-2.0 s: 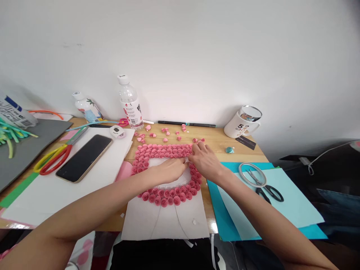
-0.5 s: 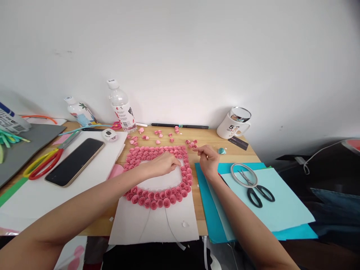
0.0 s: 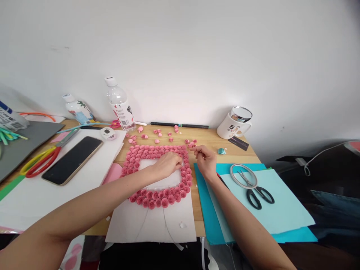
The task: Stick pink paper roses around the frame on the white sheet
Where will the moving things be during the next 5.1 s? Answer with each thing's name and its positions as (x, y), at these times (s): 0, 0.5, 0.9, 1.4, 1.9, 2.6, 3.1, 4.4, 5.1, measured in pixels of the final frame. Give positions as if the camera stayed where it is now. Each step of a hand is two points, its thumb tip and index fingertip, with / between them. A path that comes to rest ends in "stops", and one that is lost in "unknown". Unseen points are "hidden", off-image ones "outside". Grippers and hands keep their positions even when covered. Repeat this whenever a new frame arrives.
right hand: (201, 154)/(191, 152) (195, 157)/(189, 147) (192, 157)/(185, 147) stops

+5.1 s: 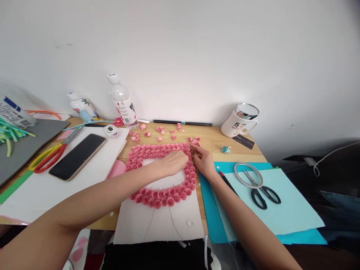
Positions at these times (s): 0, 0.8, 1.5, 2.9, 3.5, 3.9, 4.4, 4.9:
left hand: (182, 163)/(179, 167) (184, 163)/(181, 169) (183, 163)/(181, 168) (168, 175)/(168, 181) stops
right hand: (195, 155)/(188, 145) (195, 155)/(188, 145) (195, 155)/(188, 145) (189, 156)/(184, 160) (190, 155)/(184, 161) stops

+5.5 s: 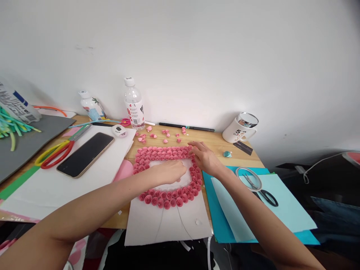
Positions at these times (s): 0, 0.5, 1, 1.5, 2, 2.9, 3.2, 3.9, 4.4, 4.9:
white strip of double-sided tape: (187, 163) (184, 159) (198, 135) (206, 135) (207, 135) (206, 134) (205, 135) (204, 135) stops
left hand: (176, 176)/(175, 181) (188, 161)/(176, 165) (189, 152)/(189, 153) (193, 159)/(187, 163) (194, 163)/(185, 169) (194, 163)/(184, 167) (194, 162)/(185, 167) stops
right hand: (195, 154)/(189, 158) (187, 162)/(186, 163) (204, 137)/(202, 143) (209, 139)/(204, 143) (209, 138)/(199, 141) (206, 138)/(196, 141) (205, 138)/(196, 141) stops

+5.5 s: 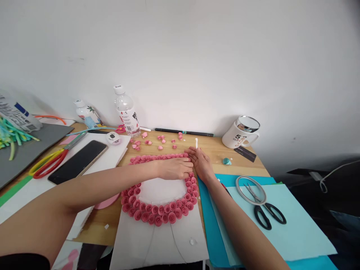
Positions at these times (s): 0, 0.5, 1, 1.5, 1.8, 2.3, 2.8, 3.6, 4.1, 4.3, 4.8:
white strip of double-sided tape: (196, 143) (196, 143) (197, 144) (195, 146) (180, 157) (162, 173) (142, 181) (143, 185) (143, 187) (143, 190) (143, 191)
left hand: (188, 174)/(183, 180) (189, 169)/(183, 173) (183, 168)/(184, 170) (125, 250)/(126, 264) (170, 161)/(167, 170) (152, 170)/(154, 172) (139, 174)/(142, 177) (137, 177)/(135, 184) stops
right hand: (198, 147)/(191, 148) (198, 147)/(191, 148) (198, 147)/(192, 148) (201, 150)/(200, 152) (185, 158)/(184, 158) (170, 179)/(167, 183) (150, 189)/(149, 192) (147, 189)/(146, 193) (149, 189)/(147, 195) stops

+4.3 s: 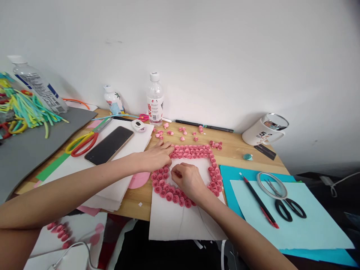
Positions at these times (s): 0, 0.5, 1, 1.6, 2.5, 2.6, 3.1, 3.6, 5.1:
white strip of double-sided tape: (170, 173) (169, 174) (169, 176) (170, 178) (181, 180) (186, 180) (200, 184) (205, 182) (207, 181)
left hand: (165, 161)/(162, 167) (164, 160)/(162, 167) (165, 161)/(162, 167) (163, 165)/(163, 169) (181, 178)/(178, 185) (185, 180)/(186, 187) (199, 181)/(199, 185) (209, 179)/(210, 182) (208, 178)/(212, 182)
right hand: (178, 174)/(175, 179) (175, 174)/(173, 180) (172, 174)/(171, 179) (184, 184)/(175, 192) (203, 165)/(194, 170) (209, 159)/(205, 159) (228, 142)/(227, 143) (228, 143)/(225, 144) (224, 143)/(221, 143)

